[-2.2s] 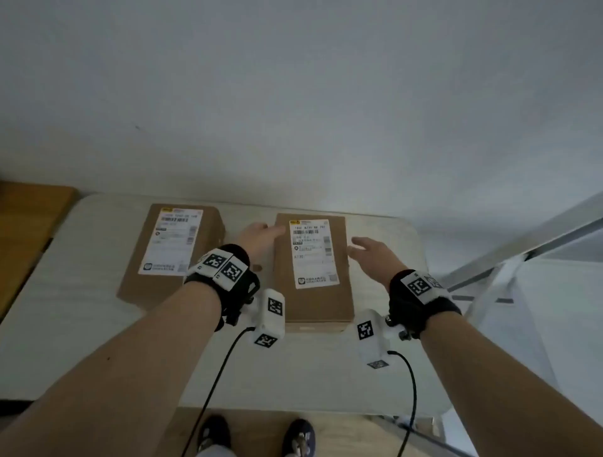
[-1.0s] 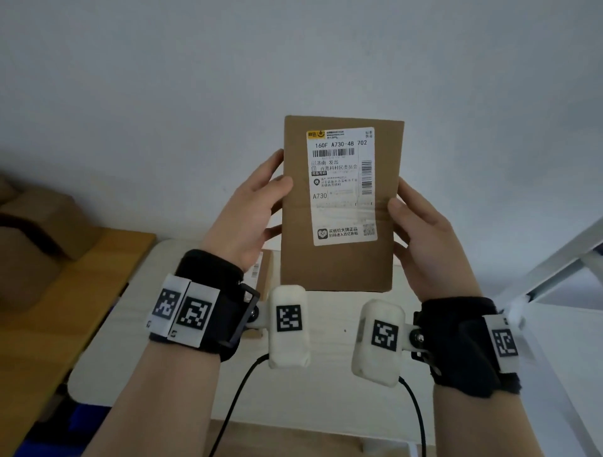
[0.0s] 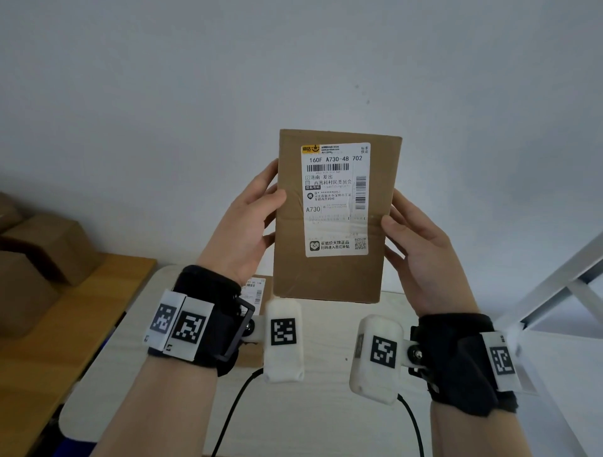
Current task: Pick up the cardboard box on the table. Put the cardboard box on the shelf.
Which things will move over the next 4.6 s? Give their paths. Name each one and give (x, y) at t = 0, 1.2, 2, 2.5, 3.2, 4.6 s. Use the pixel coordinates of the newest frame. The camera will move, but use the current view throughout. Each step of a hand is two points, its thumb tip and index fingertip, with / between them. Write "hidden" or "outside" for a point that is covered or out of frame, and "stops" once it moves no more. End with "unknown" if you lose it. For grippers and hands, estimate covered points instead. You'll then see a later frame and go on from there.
cardboard box with shipping label: (334, 216) (461, 333) hidden hidden hidden hidden
left hand: (283, 189)/(291, 155) (408, 284)/(418, 254) unknown
right hand: (384, 219)/(380, 185) (535, 375)/(530, 324) unknown

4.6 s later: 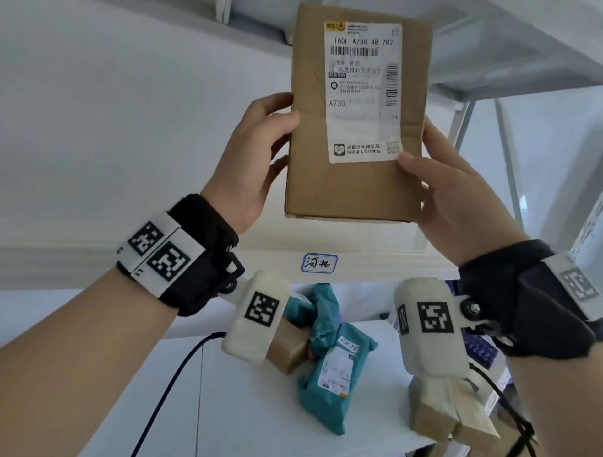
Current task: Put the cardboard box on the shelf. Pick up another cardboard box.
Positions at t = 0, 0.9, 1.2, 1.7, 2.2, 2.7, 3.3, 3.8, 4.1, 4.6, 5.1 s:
cardboard box with shipping label: (359, 115) (316, 193) (317, 196) (316, 195) (311, 198) (311, 198) (311, 198) hidden hidden hidden hidden
left hand: (293, 115)/(304, 97) (301, 156)/(304, 167) (297, 158)/(298, 169) (302, 157)/(296, 174) (292, 145)/(262, 152) (253, 174)/(205, 143) outside unknown
right hand: (399, 158)/(398, 105) (344, 166)/(336, 170) (342, 169)/(341, 174) (343, 167)/(336, 172) (363, 156)/(347, 146) (308, 150)/(278, 130) outside unknown

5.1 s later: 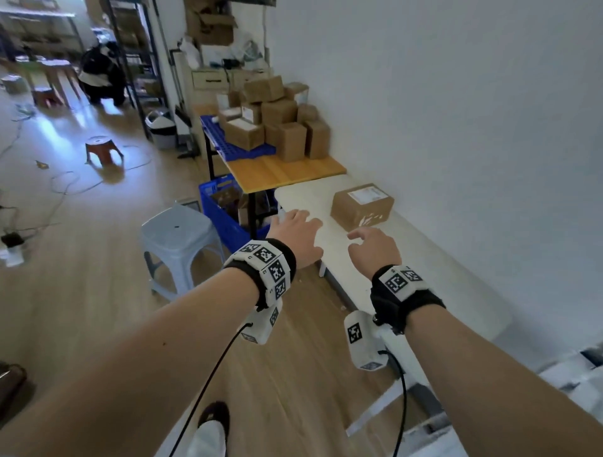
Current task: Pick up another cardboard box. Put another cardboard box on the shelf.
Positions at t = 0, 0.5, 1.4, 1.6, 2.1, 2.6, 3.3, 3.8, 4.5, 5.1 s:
cardboard box with shipping label: (362, 206) (362, 206) (362, 206) (362, 206) (364, 204) (373, 159) (383, 105) (386, 104) (389, 102) (394, 106)
left hand: (321, 245)/(320, 219) (312, 178)/(319, 166) (367, 181)/(364, 176) (366, 183)/(359, 183) (367, 182)/(364, 194) (371, 143)/(376, 143) (379, 91)/(389, 85) (383, 90)/(389, 84) (384, 89)/(390, 84) (390, 90)/(399, 88)
right hand: (354, 247)/(346, 234) (343, 180)/(339, 183) (384, 197)/(391, 199) (383, 200)/(390, 206) (380, 195)/(382, 203) (390, 155)/(398, 156) (403, 106)/(414, 98) (405, 105)/(419, 98) (407, 104)/(420, 97) (416, 104)/(422, 103)

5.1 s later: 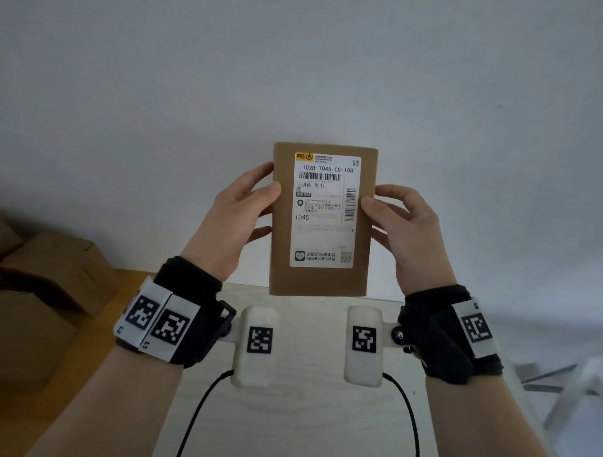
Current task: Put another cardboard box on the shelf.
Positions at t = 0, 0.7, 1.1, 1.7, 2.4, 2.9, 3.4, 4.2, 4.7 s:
cardboard box with shipping label: (322, 220) (554, 324) hidden hidden hidden hidden hidden hidden hidden
left hand: (277, 180)/(279, 158) (488, 260)/(480, 230) unknown
right hand: (365, 199)/(371, 190) outside unknown

